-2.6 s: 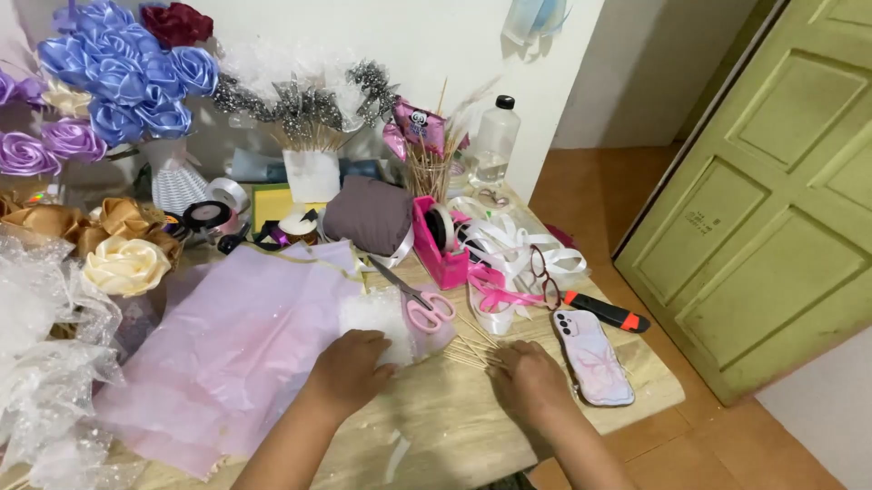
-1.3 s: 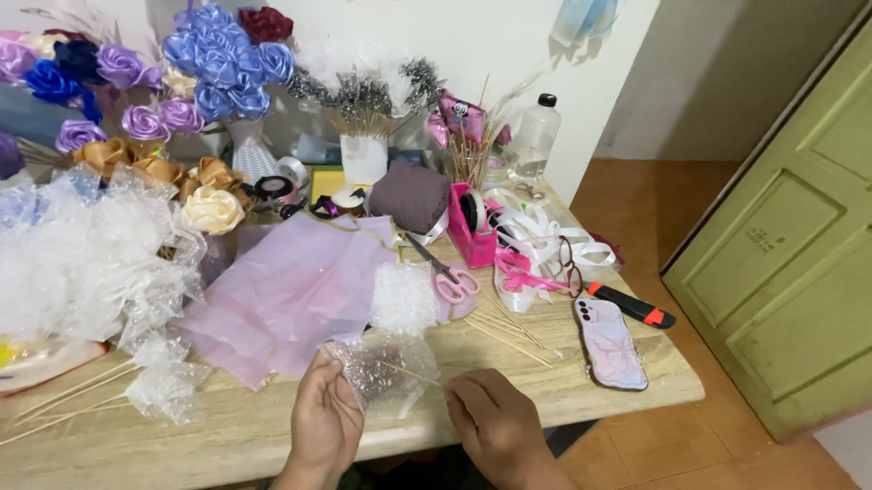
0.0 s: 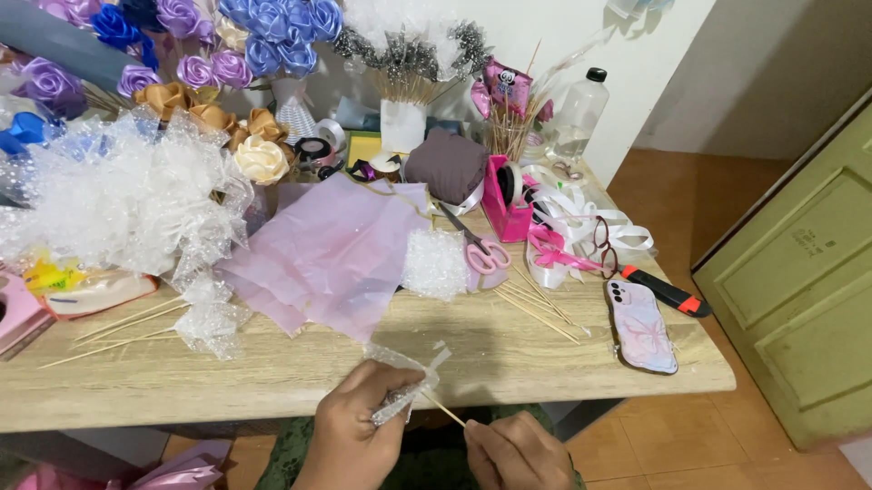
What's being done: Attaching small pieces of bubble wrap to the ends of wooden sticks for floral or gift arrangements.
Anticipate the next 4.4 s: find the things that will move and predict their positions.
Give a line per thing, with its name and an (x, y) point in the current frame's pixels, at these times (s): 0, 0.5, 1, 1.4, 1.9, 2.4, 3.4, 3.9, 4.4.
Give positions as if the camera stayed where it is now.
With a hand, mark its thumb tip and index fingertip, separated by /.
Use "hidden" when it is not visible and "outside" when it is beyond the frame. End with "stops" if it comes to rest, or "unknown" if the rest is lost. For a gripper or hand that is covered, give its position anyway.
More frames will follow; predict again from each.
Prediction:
sparkly white mesh wrap piece: (406, 381) (425, 411) (442, 430) (426, 414) (437, 414) (456, 406) (447, 431) (444, 421) (489, 442)
thin wooden stick: (450, 412) (466, 420) (456, 433) (441, 416) (453, 413) (453, 398) (436, 431) hidden hidden
left hand: (397, 405)/(421, 377) (444, 447)/(447, 385) outside/(461, 417) (431, 419)/(433, 388) (440, 410)/(439, 410) (396, 408)/(410, 378) (436, 432)/(441, 434) (438, 431)/(440, 411) (469, 440)/(470, 441)
right hand: (469, 424)/(471, 423) (475, 427)/(481, 426) (469, 450)/(482, 447) (479, 454)/(472, 426) (482, 453)/(509, 445) (493, 417)/(494, 412) (464, 442)/(462, 438) unknown

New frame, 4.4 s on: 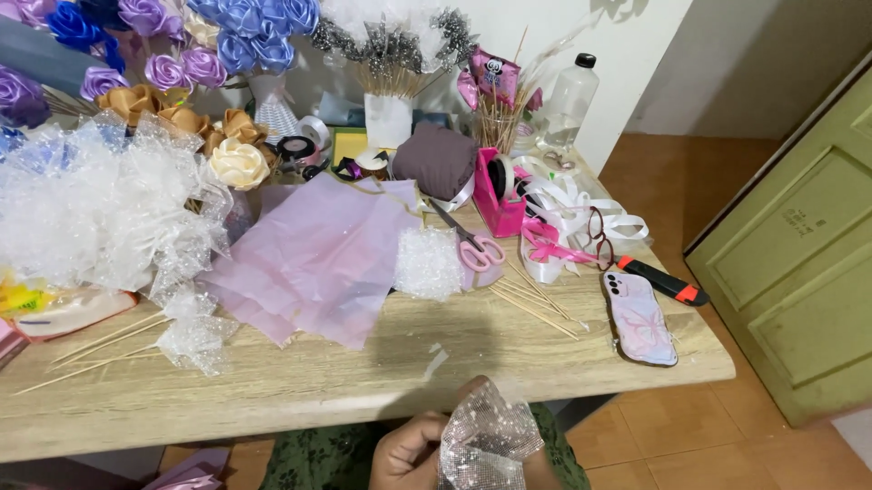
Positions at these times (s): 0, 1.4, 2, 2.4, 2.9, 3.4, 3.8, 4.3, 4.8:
sparkly white mesh wrap piece: (486, 438) (458, 419) (463, 419) (461, 395) (467, 392) (468, 402) (480, 400) (484, 416) (477, 415)
left hand: (463, 444)/(464, 444) (456, 416)/(454, 382) (442, 433)/(426, 361) (438, 419)/(423, 382) (447, 430)/(420, 385) (454, 431)/(442, 429) (463, 433)/(427, 367) (463, 431)/(465, 400) (465, 436)/(470, 413)
right hand: outside/(493, 467) (467, 430)/(467, 404) (462, 437)/(462, 408) (466, 429)/(459, 442) (474, 419)/(475, 436) (490, 425)/(484, 428) (491, 415)/(491, 427) (484, 424)/(490, 403) (487, 416)/(491, 394)

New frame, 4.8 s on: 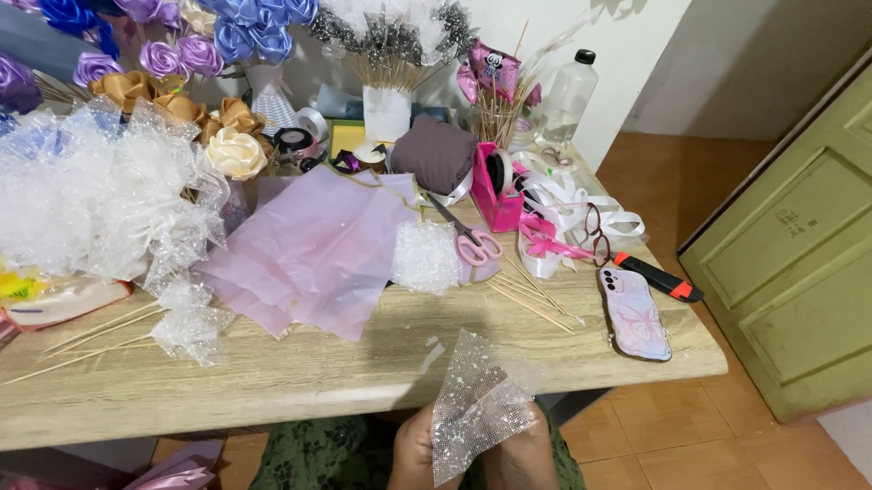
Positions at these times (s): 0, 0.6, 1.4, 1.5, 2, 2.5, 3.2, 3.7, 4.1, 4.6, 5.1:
sparkly white mesh wrap piece: (473, 408) (458, 406) (447, 424) (447, 432) (457, 409) (459, 414) (438, 389) (440, 368) (406, 336) (368, 299) (369, 283)
left hand: (460, 429)/(466, 406) (458, 407)/(455, 398) (452, 411)/(455, 394) (456, 417)/(456, 397) (464, 416)/(458, 402) (467, 424)/(467, 418) (461, 404)/(461, 384) (453, 415)/(425, 367) (453, 364)/(450, 364) (391, 297)/(385, 303) (376, 270)/(373, 274)
right hand: (483, 409)/(488, 388) (466, 411)/(469, 403) (467, 418)/(469, 412) (469, 424)/(476, 419) (478, 423)/(475, 419) (473, 416)/(475, 418) (466, 410)/(469, 405) (474, 382)/(474, 377) (470, 372)/(459, 366) (486, 261)/(498, 237) (511, 179)/(512, 197)

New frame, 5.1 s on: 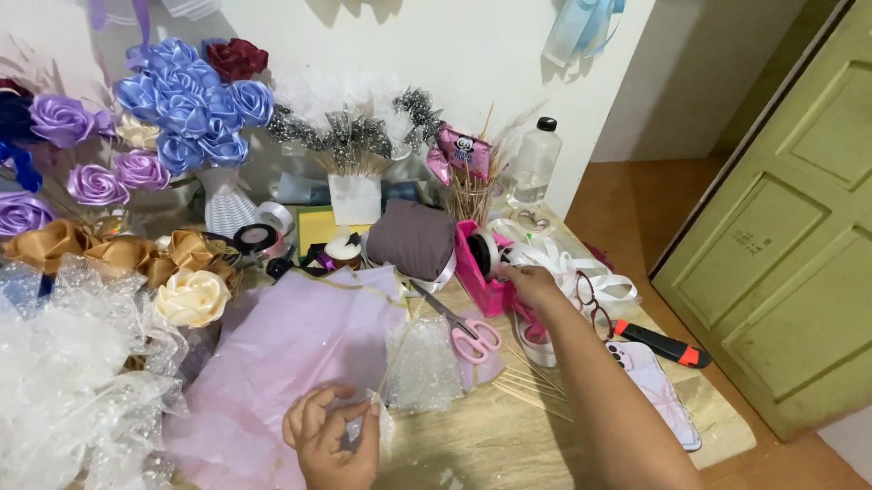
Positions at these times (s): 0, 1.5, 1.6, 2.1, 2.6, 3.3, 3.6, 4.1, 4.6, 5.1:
sparkly white mesh wrap piece: (368, 422) (371, 427) (370, 420) (401, 357) (396, 370) (396, 385) (396, 387) (408, 401) (391, 384) (394, 385)
thin wooden stick: (396, 351) (414, 354) (414, 348) (432, 299) (448, 299) (454, 315) (446, 343) (454, 348) (451, 325) (438, 312)
left hand: (374, 403)/(370, 409) (378, 415)/(376, 418) (377, 412)/(374, 417) (407, 354)/(405, 355) (410, 361)/(406, 361) (414, 370)/(411, 367) (412, 370)/(412, 371) (415, 377)/(416, 383) (415, 381)/(401, 353) (407, 373)/(402, 372)
right hand: (501, 263)/(503, 278) (506, 298)/(505, 300) (505, 292)/(502, 296) (424, 360)/(425, 363) (419, 361)/(423, 367) (416, 361)/(423, 367) (414, 366)/(419, 368) (422, 372)/(411, 329) (417, 361)/(415, 363) (416, 363)/(414, 365)

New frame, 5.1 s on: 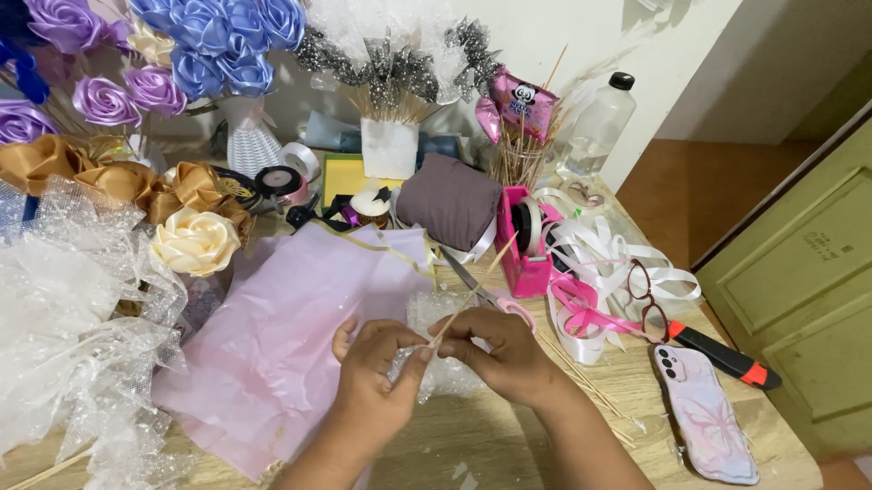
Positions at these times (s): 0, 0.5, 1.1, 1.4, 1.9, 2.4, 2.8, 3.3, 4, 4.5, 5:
sparkly white mesh wrap piece: (413, 366) (409, 366) (411, 367) (410, 368) (413, 372) (414, 367) (423, 383) (417, 367) (419, 406) (417, 375) (425, 401)
thin wooden stick: (473, 290) (485, 300) (489, 302) (486, 306) (489, 309) (492, 303) (483, 304) (491, 300) (486, 311) (487, 305) (467, 303)
left hand: (429, 354)/(424, 351) (428, 355)/(425, 354) (428, 355)/(424, 353) (427, 354)/(423, 355) (430, 361)/(429, 360) (438, 360)/(431, 347) (432, 361)/(433, 367) (445, 373)/(429, 346) (442, 371)/(446, 383) (439, 364)/(429, 367) (441, 372)/(440, 387)
right hand: (441, 345)/(439, 346) (442, 348)/(449, 313) (440, 350)/(440, 350) (442, 349)/(441, 310) (438, 354)/(436, 361) (442, 344)/(440, 347) (444, 359)/(434, 340) (444, 355)/(444, 358) (444, 367)/(442, 370) (441, 352)/(433, 331) (441, 363)/(440, 362)

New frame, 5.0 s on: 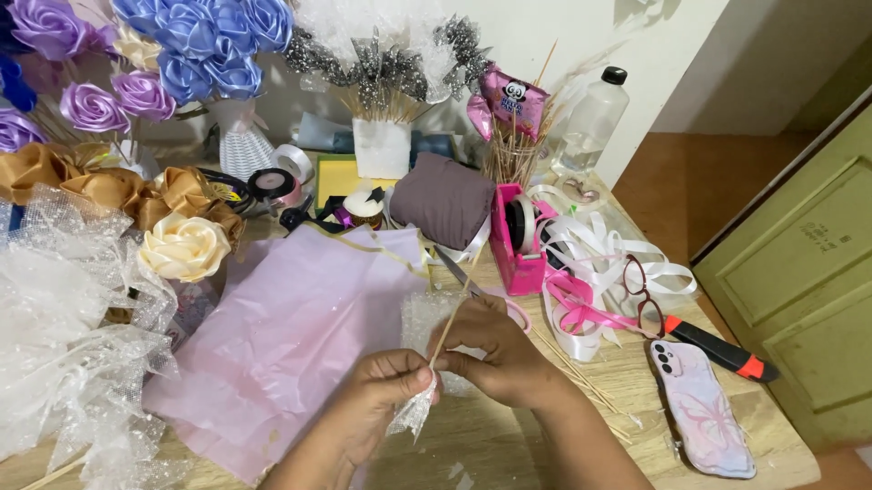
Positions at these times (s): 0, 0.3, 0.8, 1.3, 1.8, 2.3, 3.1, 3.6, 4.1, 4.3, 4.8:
sparkly white mesh wrap piece: (417, 403) (415, 372) (426, 388) (421, 390) (422, 382) (423, 383) (412, 378) (412, 376) (411, 376) (413, 373) (420, 370)
thin wooden stick: (458, 304) (478, 297) (463, 292) (457, 296) (457, 285) (470, 293) (459, 283) (453, 284) (449, 288) (449, 279) (467, 287)
left hand: (433, 373)/(432, 388) (433, 369)/(421, 350) (429, 364)/(433, 368) (404, 344)/(441, 362) (426, 359)/(429, 358) (428, 361)/(433, 365) (421, 352)/(427, 359) (420, 352)/(426, 359) (419, 352)/(424, 354) (418, 349)/(424, 348) (426, 347)/(425, 344)
right hand: (431, 364)/(432, 363) (436, 345)/(433, 345) (437, 353)/(423, 331) (436, 352)/(451, 363) (436, 343)/(424, 325) (445, 345)/(433, 331) (540, 248)/(532, 251) (546, 262)/(544, 270) (539, 272)/(538, 274) (524, 268)/(523, 279) (438, 349)/(441, 355)

